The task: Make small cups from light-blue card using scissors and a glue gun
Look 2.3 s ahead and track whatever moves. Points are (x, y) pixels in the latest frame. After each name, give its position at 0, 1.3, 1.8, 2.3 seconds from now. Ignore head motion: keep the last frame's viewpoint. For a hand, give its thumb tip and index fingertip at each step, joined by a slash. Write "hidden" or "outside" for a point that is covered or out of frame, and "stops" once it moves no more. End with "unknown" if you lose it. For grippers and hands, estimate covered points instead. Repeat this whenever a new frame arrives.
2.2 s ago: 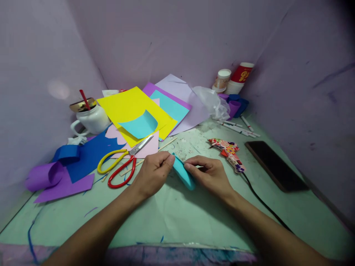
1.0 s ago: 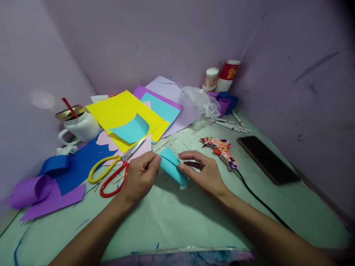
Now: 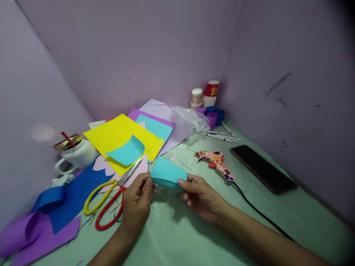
light-blue card cup: (168, 174) (164, 193) (167, 189) (165, 187)
left hand: (152, 179)/(154, 182) (176, 206)/(167, 183) (177, 202)/(173, 181) (179, 198)/(174, 181)
right hand: (176, 181)/(176, 181) (170, 188)/(167, 191) (169, 203)/(165, 180) (170, 198)/(168, 178)

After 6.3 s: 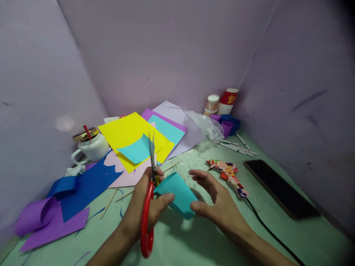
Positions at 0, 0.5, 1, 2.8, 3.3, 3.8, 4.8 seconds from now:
light-blue card cup: (177, 194) (194, 201) (193, 200) (198, 198) (197, 202) (195, 208) (192, 208)
scissors with red and yellow handles: (151, 189) (159, 194) (154, 192) (157, 206) (154, 209) (156, 208) (155, 212)
left hand: (172, 191)/(162, 176) (171, 194)/(171, 183) (171, 193)/(164, 184) (152, 210)/(164, 192) (147, 214)/(160, 196) (146, 216)/(161, 199) (142, 219)/(158, 205)
right hand: (188, 205)/(190, 175) (186, 208)/(190, 206) (187, 205)/(185, 197) (191, 199)/(186, 202) (190, 202)/(181, 199) (186, 204)/(181, 209) (184, 212)/(185, 220)

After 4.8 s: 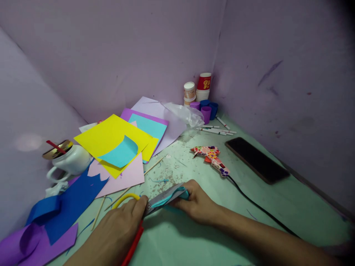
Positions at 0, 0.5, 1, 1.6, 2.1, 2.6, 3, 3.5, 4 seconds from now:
light-blue card cup: (174, 199) (173, 203) (173, 204) (174, 199) (173, 187) (171, 194) (169, 202) (168, 210) (168, 217)
scissors with red and yellow handles: (144, 211) (146, 214) (148, 210) (146, 203) (122, 182) (119, 184) stops
left hand: (131, 221)/(147, 203) (135, 227)/(152, 202) (136, 217)/(152, 202) (140, 208)/(152, 199) (121, 184)/(121, 172) (155, 194)/(167, 192) (162, 194)/(165, 198) (166, 194)/(169, 200) (166, 196)/(168, 205)
right hand: (166, 206)/(169, 213) (166, 208)/(166, 218) (163, 211)/(159, 219) (165, 200)/(165, 201) (167, 196)/(164, 177) (166, 209)/(162, 173) (174, 199)/(171, 190) (172, 200)/(179, 202) (172, 205)/(171, 197)

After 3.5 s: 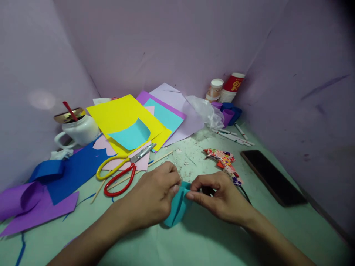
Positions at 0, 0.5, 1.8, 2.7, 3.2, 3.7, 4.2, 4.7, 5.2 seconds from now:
light-blue card cup: (178, 205) (177, 211) (181, 172) (172, 163) (179, 170) (183, 174) (182, 174) (175, 187) (174, 180)
left hand: (178, 188)/(180, 195) (178, 190)/(179, 199) (178, 166)/(178, 181) (170, 161)/(172, 169) (177, 167)/(182, 170) (181, 171)/(183, 179) (185, 179)/(178, 173) (184, 204)/(183, 171) (182, 200)/(177, 171)
right hand: (184, 195)/(189, 199) (183, 200)/(181, 192) (189, 185)/(196, 183) (227, 169)/(232, 164) (194, 170)/(198, 172) (195, 172)/(195, 170) (197, 172)/(199, 173) (191, 186)/(190, 187) (192, 191)/(189, 195)

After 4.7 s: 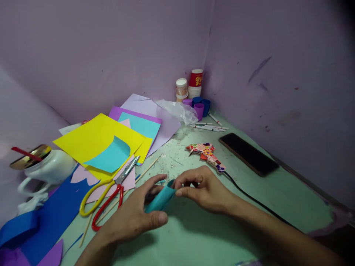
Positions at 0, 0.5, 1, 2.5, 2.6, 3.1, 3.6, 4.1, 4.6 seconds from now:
light-blue card cup: (161, 199) (158, 193) (157, 192) (167, 181) (165, 182) (161, 184) (153, 177) (149, 175) (149, 178)
left hand: (171, 214)/(168, 178) (170, 210)/(162, 180) (169, 193)/(161, 184) (169, 190)/(162, 176) (170, 191)/(164, 177) (169, 190)/(167, 178) (158, 183)/(155, 171) (155, 182)/(152, 171) (155, 188)/(151, 175)
right hand: (175, 192)/(174, 194) (175, 198)/(172, 203) (175, 193)/(172, 197) (180, 176)/(184, 177) (178, 178)/(181, 180) (175, 187)/(172, 180) (210, 160)/(217, 158) (206, 166)/(203, 158) (204, 173)/(197, 161)

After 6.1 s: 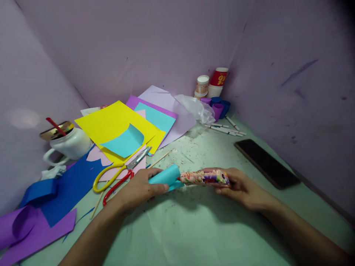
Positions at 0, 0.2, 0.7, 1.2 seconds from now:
floral-patterned glue gun: (206, 177) (207, 177) (208, 177) (216, 176)
left hand: (170, 188)/(168, 179) (170, 187)/(168, 177) (170, 187)/(168, 178) (172, 174)/(168, 176)
right hand: (213, 190)/(199, 174) (214, 190)/(199, 174) (215, 189)/(200, 174) (220, 189)/(205, 171)

